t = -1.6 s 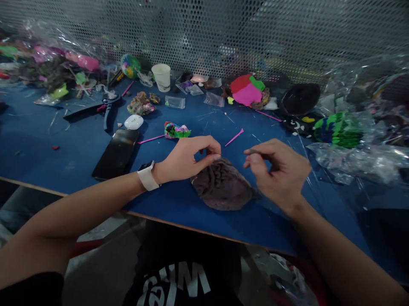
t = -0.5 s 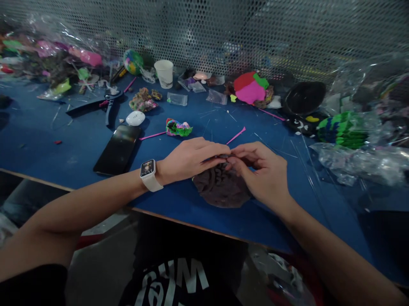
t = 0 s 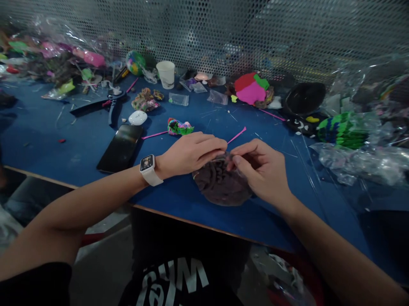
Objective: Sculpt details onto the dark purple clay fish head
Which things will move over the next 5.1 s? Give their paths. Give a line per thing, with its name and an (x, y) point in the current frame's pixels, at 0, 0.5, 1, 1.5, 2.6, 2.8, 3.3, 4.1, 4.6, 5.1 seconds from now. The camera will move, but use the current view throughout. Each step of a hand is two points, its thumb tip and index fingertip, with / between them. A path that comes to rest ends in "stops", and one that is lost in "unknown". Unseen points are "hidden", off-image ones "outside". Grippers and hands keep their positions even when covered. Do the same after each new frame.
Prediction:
left hand: (222, 153)/(223, 151) (214, 140)/(212, 142) (207, 139)/(213, 140) (206, 146)/(204, 147) (217, 151)/(221, 149) (220, 155)/(224, 151) (225, 164)/(232, 154) (222, 161)/(228, 158) (222, 160)/(230, 156) (223, 159)/(226, 158)
right hand: (228, 155)/(233, 157) (243, 144)/(240, 153) (234, 148)/(230, 148) (227, 156)/(229, 154) (226, 156)/(223, 157) (225, 158)/(223, 156) (224, 159)/(234, 160) (223, 163)/(231, 156) (222, 165)/(233, 159) (221, 167)/(230, 162)

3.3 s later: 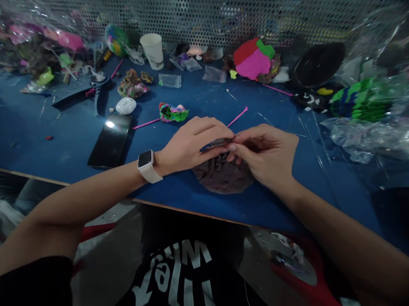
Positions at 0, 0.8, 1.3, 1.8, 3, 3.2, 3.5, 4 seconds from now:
small dark purple clay scale: (229, 142) (228, 144) (229, 144) (227, 144) (227, 141) (227, 142) (228, 143) (226, 162)
left hand: (224, 149)/(231, 137) (219, 146)/(227, 142) (220, 145)/(229, 140) (221, 144)/(225, 143) (220, 145)/(224, 143) (221, 146)/(227, 145) (221, 148)/(226, 147) (216, 141)/(223, 141)
right hand: (221, 143)/(233, 144) (220, 148)/(230, 140) (219, 151)/(232, 143) (218, 152)/(229, 146) (225, 144)/(223, 141) (224, 144)/(222, 143) (223, 148)/(224, 141) (233, 163)/(227, 165)

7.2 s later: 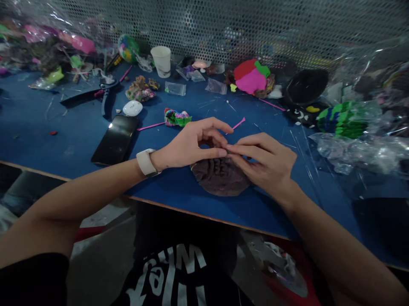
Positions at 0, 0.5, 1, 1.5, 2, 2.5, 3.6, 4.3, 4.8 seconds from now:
small dark purple clay scale: (226, 150) (226, 150) (226, 151) (228, 152) (225, 147) (227, 149) (221, 136) (221, 142) (222, 140)
left hand: (231, 157)/(233, 134) (231, 155)/(230, 138) (231, 160)/(226, 142) (232, 164)/(226, 151) (231, 156)/(225, 146) (229, 153)/(226, 148) (217, 139)/(223, 135) (217, 142)/(228, 138) (216, 142)/(224, 141)
right hand: (228, 150)/(223, 149) (226, 152)/(224, 151) (225, 152)/(218, 155) (223, 157)/(224, 155) (224, 158)/(221, 152) (228, 156)/(223, 155) (216, 136)/(218, 141) (212, 143)/(219, 143) (213, 141)/(219, 144)

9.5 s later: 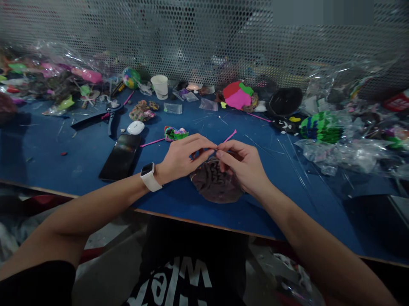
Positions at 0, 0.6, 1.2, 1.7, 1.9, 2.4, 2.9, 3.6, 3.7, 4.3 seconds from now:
small dark purple clay scale: (217, 150) (217, 151) (224, 166) (216, 176) (213, 182) (213, 185) stops
right hand: (211, 154)/(215, 152) (211, 155)/(216, 153) (224, 167)/(220, 166) (220, 177)/(216, 177) (217, 180)/(215, 182) (216, 182)/(213, 186) (217, 181)/(216, 185) (221, 183)/(218, 189) (220, 185)/(218, 189) (218, 187)/(214, 189)

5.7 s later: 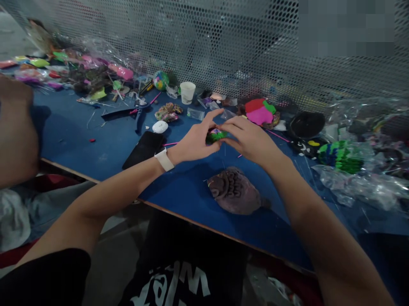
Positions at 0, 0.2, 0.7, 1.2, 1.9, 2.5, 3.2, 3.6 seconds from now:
green multicolored clay lump: (215, 136) (215, 143) (216, 139) (204, 136) (195, 137) stops
small green and pink clay piece: hidden hidden (230, 143) (260, 122) (251, 130) (244, 132) (237, 134) hidden
left hand: (220, 142)/(227, 110) (215, 148)/(228, 117) (209, 138)/(212, 139) (208, 138)/(206, 130) (245, 136)/(250, 121) (242, 138)/(237, 141) (232, 141)/(241, 134) (234, 145)/(241, 136)
right hand: (221, 138)/(213, 130) (219, 145)/(216, 139) (231, 144)/(229, 146) (253, 126)/(243, 118) (262, 113)/(248, 133) (246, 126)/(250, 145) (236, 136)/(235, 139) (234, 140)/(237, 146)

